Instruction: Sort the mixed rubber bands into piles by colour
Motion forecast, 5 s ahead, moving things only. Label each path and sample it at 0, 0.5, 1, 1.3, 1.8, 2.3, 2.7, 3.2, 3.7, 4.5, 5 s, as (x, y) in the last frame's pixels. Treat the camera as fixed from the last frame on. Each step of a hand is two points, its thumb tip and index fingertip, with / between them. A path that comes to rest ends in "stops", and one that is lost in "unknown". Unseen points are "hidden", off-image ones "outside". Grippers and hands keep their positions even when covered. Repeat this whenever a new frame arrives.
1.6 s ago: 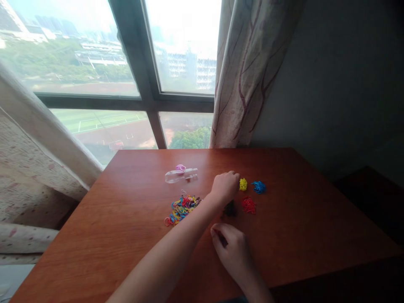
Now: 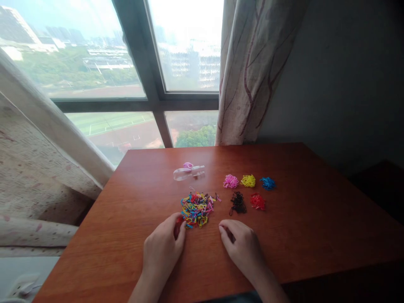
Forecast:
red rubber band: hidden hidden hidden hidden (189, 225) (187, 228) (209, 237) (219, 230) (262, 202) hidden hidden
left hand: (182, 223)/(182, 218) (184, 228)/(187, 222) (180, 231)/(184, 224) (183, 232)/(186, 225) (184, 232)/(185, 228) (184, 233)/(184, 227) (203, 241)/(207, 238) (198, 239)/(202, 230) (189, 234)/(192, 229) (186, 232)/(187, 225) (189, 236)/(194, 231)
right hand: (224, 227)/(219, 231) (224, 228)/(220, 232) (224, 227)/(219, 231) (224, 228)/(220, 232) (224, 228)/(220, 231) (224, 228)/(219, 231) (216, 241)/(212, 236) (226, 231)/(222, 230) (265, 201)/(265, 201) (223, 226)/(219, 228) (223, 227)/(218, 229)

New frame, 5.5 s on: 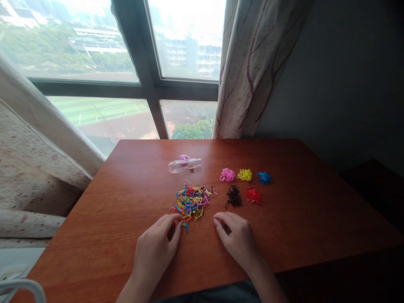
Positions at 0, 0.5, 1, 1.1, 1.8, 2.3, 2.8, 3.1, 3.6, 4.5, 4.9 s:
yellow rubber band: (184, 221) (182, 222) (186, 226) (185, 224) (222, 191) (249, 171) hidden hidden hidden hidden hidden
blue rubber band: (186, 227) (186, 227) (186, 227) (186, 227) (186, 227) (186, 227) (186, 227) (186, 227) (186, 227) (190, 229) (202, 232)
left hand: (180, 223)/(182, 221) (179, 228)/(182, 226) (180, 228)/(182, 229) (181, 227)/(183, 229) (217, 191)/(217, 192) (249, 170)/(248, 172) (217, 186)/(217, 188) (189, 215)/(191, 217) (187, 233)/(185, 232) (185, 231)/(185, 233) (195, 233)/(197, 237)
right hand: (218, 220)/(214, 222) (219, 221)/(213, 222) (219, 220)/(214, 221) (219, 220)/(214, 221) (220, 218)/(215, 219) (220, 217)/(214, 219) (220, 219)/(214, 220) (218, 220)/(212, 222) (218, 220)/(213, 222) (219, 220)/(213, 222) (209, 234)/(206, 233)

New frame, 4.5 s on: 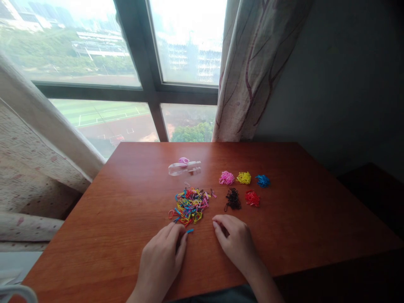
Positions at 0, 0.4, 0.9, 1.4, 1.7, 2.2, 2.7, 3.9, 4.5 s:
blue rubber band: (190, 231) (201, 235) (239, 201) (266, 181) hidden hidden hidden hidden hidden
blue rubber band: hidden hidden hidden hidden hidden (176, 221) (177, 218) (212, 229) (265, 180)
left hand: (184, 234)/(185, 236) (194, 236)/(196, 240) (185, 238)/(191, 234) (184, 239)/(191, 236) (179, 240)/(184, 240) (171, 229)/(172, 225) (172, 223)/(174, 224) (193, 239)/(198, 233) (193, 242)/(199, 237)
right hand: (218, 223)/(212, 225) (208, 237)/(205, 237) (245, 205)/(242, 204) (271, 181)/(270, 181) (260, 196)/(259, 195) (224, 220)/(221, 223) (223, 220)/(220, 223) (220, 229)/(216, 231) (268, 180)/(267, 180)

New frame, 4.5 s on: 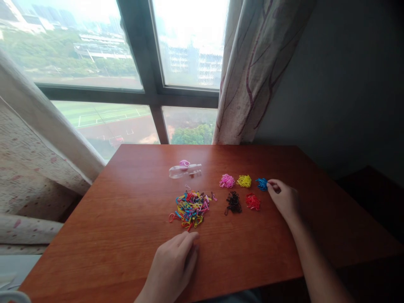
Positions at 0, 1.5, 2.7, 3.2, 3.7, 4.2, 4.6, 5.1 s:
yellow rubber band: hidden (182, 226) (181, 231) (215, 201) (241, 179) hidden hidden hidden
red rubber band: hidden hidden (181, 241) (181, 241) (181, 241) (181, 241) (181, 241) (258, 203)
left hand: (193, 246)/(199, 241) (179, 231)/(182, 229) (176, 232)/(180, 229) (228, 185)/(228, 187) (244, 183)/(243, 179) (182, 217)/(184, 218) (176, 227)/(180, 226) (178, 230)/(183, 228)
right hand: (268, 184)/(267, 183) (231, 222)/(225, 222) (230, 222)/(224, 222) (230, 223)/(223, 222) (230, 222)/(223, 222) (196, 245)/(193, 243) (190, 243)/(188, 248) (264, 203)/(263, 204)

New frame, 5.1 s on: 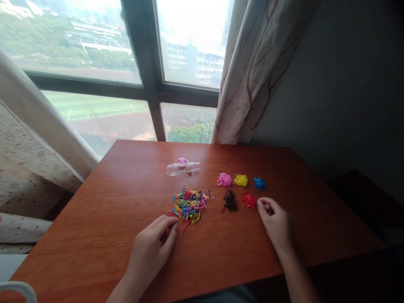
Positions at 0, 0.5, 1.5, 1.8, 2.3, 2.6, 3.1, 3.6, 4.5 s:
red rubber band: (186, 226) (186, 226) (188, 226) (189, 227) (200, 234) (204, 237) (252, 201) hidden hidden
left hand: (175, 227)/(180, 225) (174, 228)/(179, 226) (183, 229)/(184, 232) (184, 230)/(184, 233) (194, 236)/(196, 239) (196, 237)/(199, 241) (193, 240)/(195, 244) (190, 235)/(193, 237) (185, 220)/(188, 219)
right hand: (260, 201)/(259, 203) (256, 202)/(255, 203) (220, 224)/(216, 226) (220, 225)/(216, 227) (210, 236)/(206, 231) (210, 236)/(207, 240) (257, 203)/(255, 203) (248, 209)/(245, 208) (233, 220)/(228, 221)

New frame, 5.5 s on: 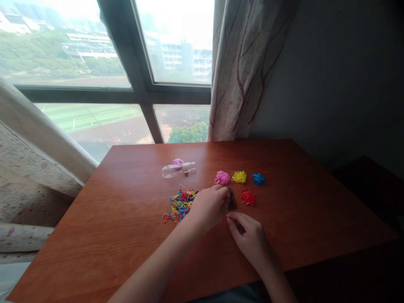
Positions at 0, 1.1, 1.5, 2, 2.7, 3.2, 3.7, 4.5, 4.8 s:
yellow rubber band: hidden (192, 222) (192, 222) (193, 224) (195, 222) (196, 225) (197, 223) (243, 174) hidden
left hand: (225, 200)/(228, 202) (182, 232)/(186, 231) stops
right hand: (232, 219)/(226, 220) (207, 225)/(201, 225) (196, 227)/(191, 221) (195, 228)/(191, 223) (203, 226)/(200, 228) (203, 226)/(198, 228) (203, 225)/(199, 227) (245, 173)/(246, 174) (248, 176)/(247, 176)

